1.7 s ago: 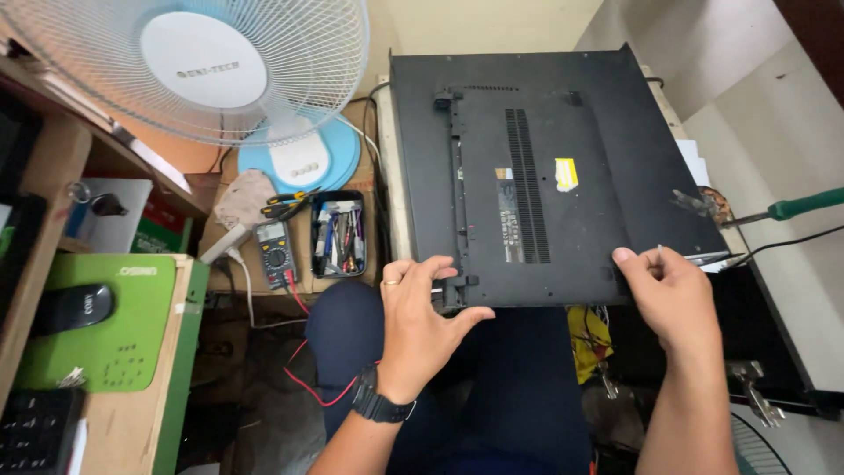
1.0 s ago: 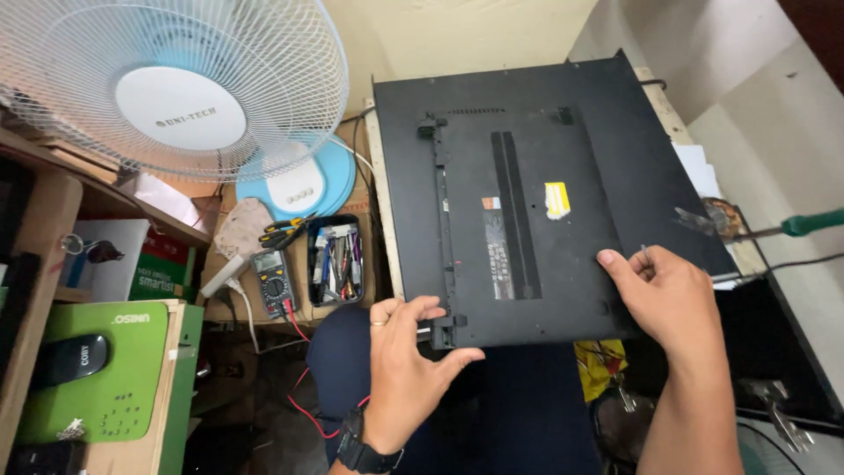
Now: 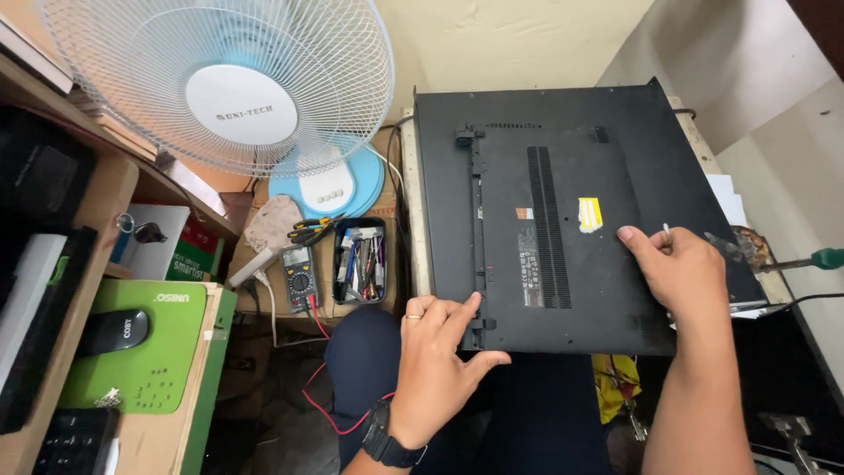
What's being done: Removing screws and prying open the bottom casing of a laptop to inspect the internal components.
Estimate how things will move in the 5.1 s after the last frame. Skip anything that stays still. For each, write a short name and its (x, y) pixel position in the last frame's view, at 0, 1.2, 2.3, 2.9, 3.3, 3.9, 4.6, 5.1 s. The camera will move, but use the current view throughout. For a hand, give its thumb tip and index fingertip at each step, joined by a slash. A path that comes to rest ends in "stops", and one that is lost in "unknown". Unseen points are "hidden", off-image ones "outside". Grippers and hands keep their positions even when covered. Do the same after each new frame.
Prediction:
black laptop with yellow sticker: (564, 237) (569, 247) (536, 205) (523, 182) (531, 179) (534, 195) (548, 199) (559, 200)
left hand: (511, 357)/(478, 297) (597, 414)/(582, 370) (400, 209)/(400, 203) (386, 234)/(394, 209) (349, 218)/(393, 205) (374, 226)/(385, 220) (349, 239)/(395, 219) (336, 259)/(405, 225)
right hand: (628, 231)/(651, 261) (633, 200)/(647, 222) (571, 117)/(588, 134) (548, 55)/(588, 70) (563, 36)/(603, 68) (613, 125)/(604, 89) (604, 110)/(636, 90) (610, 71)/(633, 82)

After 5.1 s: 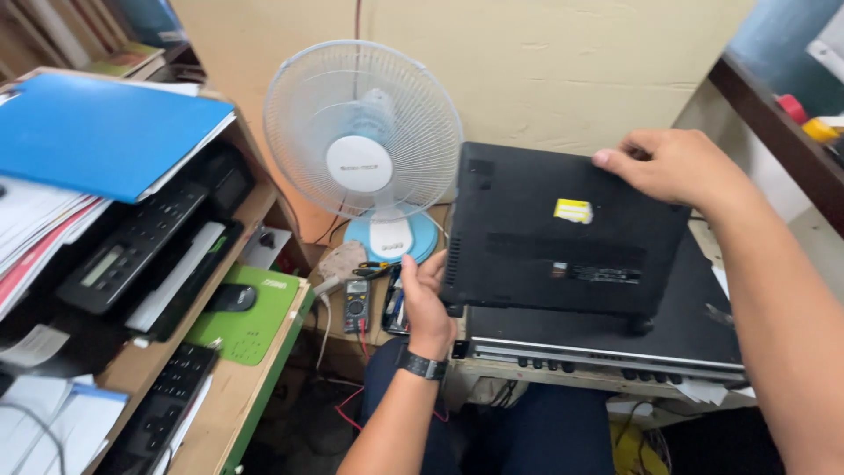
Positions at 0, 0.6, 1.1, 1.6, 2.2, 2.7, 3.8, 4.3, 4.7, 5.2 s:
black laptop with yellow sticker: (567, 237) (569, 232) (575, 242) (552, 264) (541, 275) (538, 274) (531, 283) (535, 279) (544, 285) (566, 295)
left hand: (404, 259)/(455, 247) (398, 264)/(457, 242) (404, 267)/(465, 254) (417, 264)/(462, 278) (435, 295)/(467, 326) (441, 280)/(451, 283) (466, 288)/(461, 287) (467, 290)/(459, 287) (471, 294)/(459, 289) (504, 316)/(489, 299)
right hand: (599, 156)/(621, 168) (608, 137)/(630, 172) (591, 154)/(629, 185) (557, 188)/(576, 195) (521, 205)/(537, 212) (521, 202)/(536, 212) (505, 204)/(528, 216) (564, 251)/(555, 238) (530, 391)/(556, 363) (595, 384)/(607, 362)

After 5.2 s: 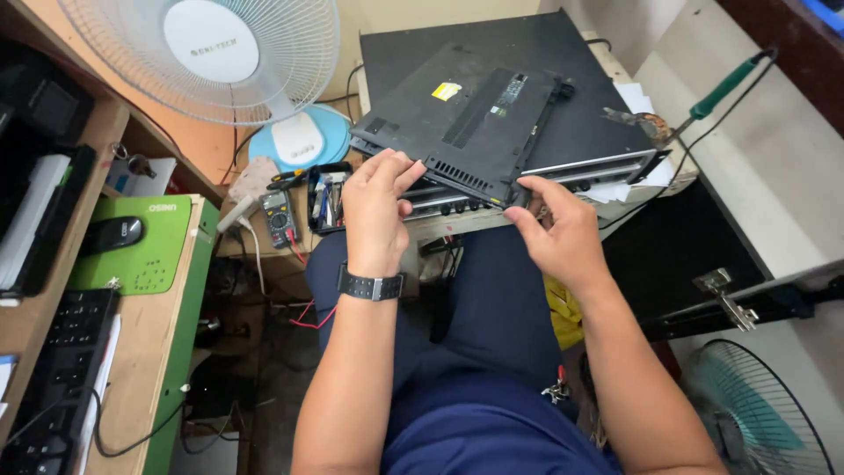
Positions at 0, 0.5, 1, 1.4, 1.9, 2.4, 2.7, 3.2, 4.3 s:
black laptop with yellow sticker: (466, 121) (472, 125) (467, 136) stops
thin metal pry tool: hidden hidden hidden hidden (560, 237) (522, 237) (516, 234) (516, 234) (507, 249)
left hand: (405, 158)/(393, 152) (434, 182)/(401, 170) (455, 220)/(392, 192) (455, 218)/(387, 188) (453, 214)/(387, 186) (450, 216)/(389, 183) stops
right hand: (512, 206)/(519, 182) (522, 213)/(531, 190) (511, 232)/(522, 210) (510, 236)/(523, 210) (569, 242)/(551, 199) (539, 241)/(527, 239) (542, 235)/(530, 237) (544, 231)/(528, 240) (514, 259)/(509, 250)

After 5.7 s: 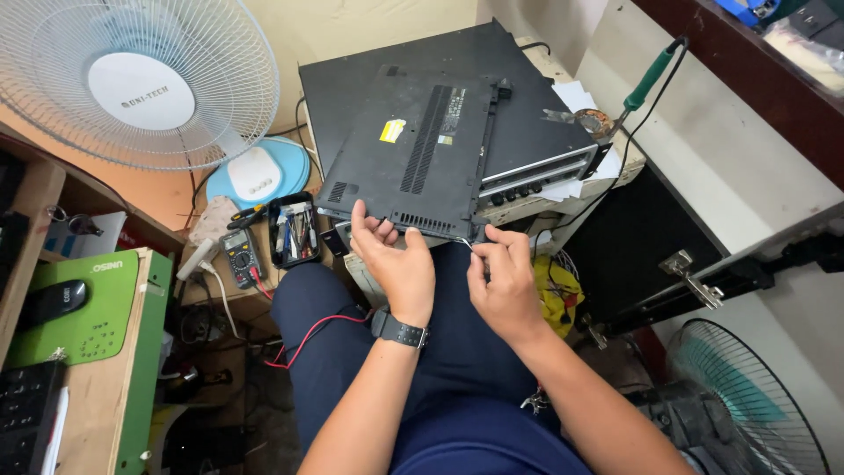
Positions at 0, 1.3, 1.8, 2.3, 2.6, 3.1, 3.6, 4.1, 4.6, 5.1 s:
thin metal pry tool: (470, 247) (464, 243) (464, 243) (461, 241) (474, 239) hidden hidden hidden (483, 272) (492, 240)
left hand: (410, 234)/(356, 204) (437, 236)/(371, 195) (433, 242)/(373, 194) (431, 238)/(375, 185) (432, 240)/(371, 189) (432, 248)/(375, 209) (362, 229)/(313, 224) (341, 211)/(304, 207) (335, 212)/(310, 202) (336, 170)/(324, 192)
right hand: (477, 253)/(477, 251) (475, 250)/(471, 245) (479, 251)/(475, 249) (473, 245)/(470, 244) (483, 243)/(481, 241) (479, 237)/(472, 228) (472, 231)/(467, 225) (469, 229)/(461, 222) (464, 218)/(457, 205) (465, 215)/(456, 202)

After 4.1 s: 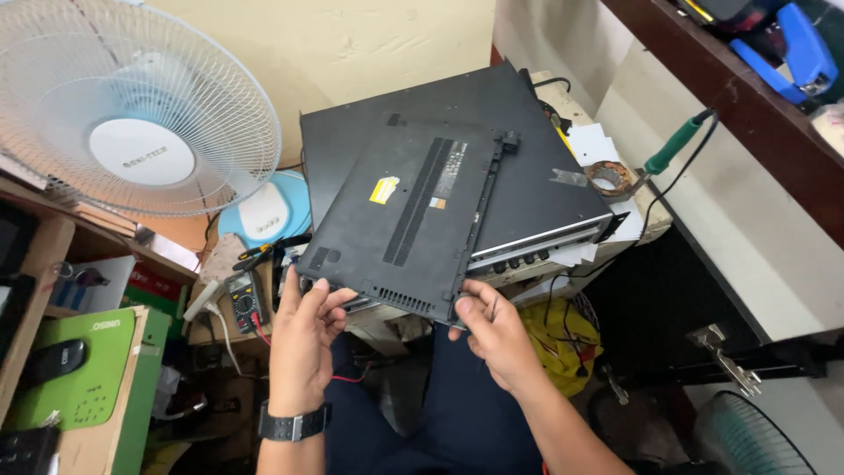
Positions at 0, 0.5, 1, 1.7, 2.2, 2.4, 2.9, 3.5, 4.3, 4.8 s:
black laptop with yellow sticker: (407, 214) (409, 215) (409, 215) (374, 223) (383, 226) (396, 221) (396, 222) (400, 218) (409, 183) (418, 190)
thin metal pry tool: hidden (472, 352) (482, 319) (498, 270) (518, 182) (539, 153) (527, 184) (508, 235) (581, 175) (597, 176)
left hand: (322, 283)/(290, 269) (316, 284)/(297, 264) (323, 233)/(315, 249) (302, 219)/(296, 212) (314, 279)/(321, 274) (368, 303)/(361, 264) (386, 283)/(367, 251) (398, 263)/(393, 251) (441, 208)/(415, 198) (364, 208)/(341, 201)
right hand: (459, 300)/(455, 286) (453, 292)/(448, 273) (453, 291)/(445, 272) (466, 279)/(453, 256) (485, 207)/(487, 200) (496, 178)/(490, 175) (489, 196)/(490, 178) (418, 295)/(406, 267) (491, 191)/(477, 184) (508, 192)/(490, 187)

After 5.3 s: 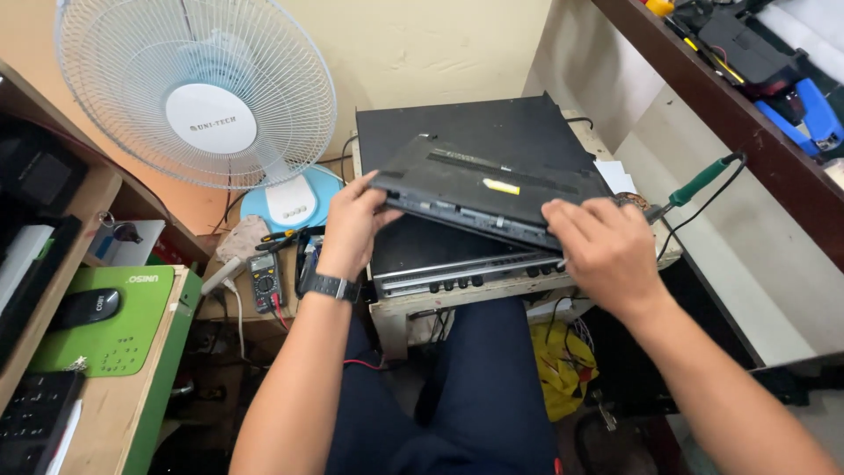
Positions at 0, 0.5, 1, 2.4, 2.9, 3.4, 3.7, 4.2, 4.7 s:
black laptop with yellow sticker: (491, 190) (490, 229) stops
thin metal pry tool: (620, 203) (582, 274) (543, 344) (495, 320) (493, 315) (495, 314) (496, 317) (438, 255) (398, 214)
left hand: (386, 188)/(384, 167) (409, 309)/(391, 284) (418, 315)/(400, 298) (431, 324)/(414, 301) (440, 340)/(405, 311) (425, 334)/(374, 297) (428, 334)/(386, 297) (431, 325)/(395, 286) (429, 328)/(398, 291)
right hand: (569, 222)/(548, 210) (583, 267)/(559, 256) (514, 306)/(508, 295) (447, 313)/(446, 293) (443, 315)/(444, 293) (443, 314)/(450, 289) (444, 315)/(449, 292) (414, 193)/(405, 194) (409, 196)/(410, 204)

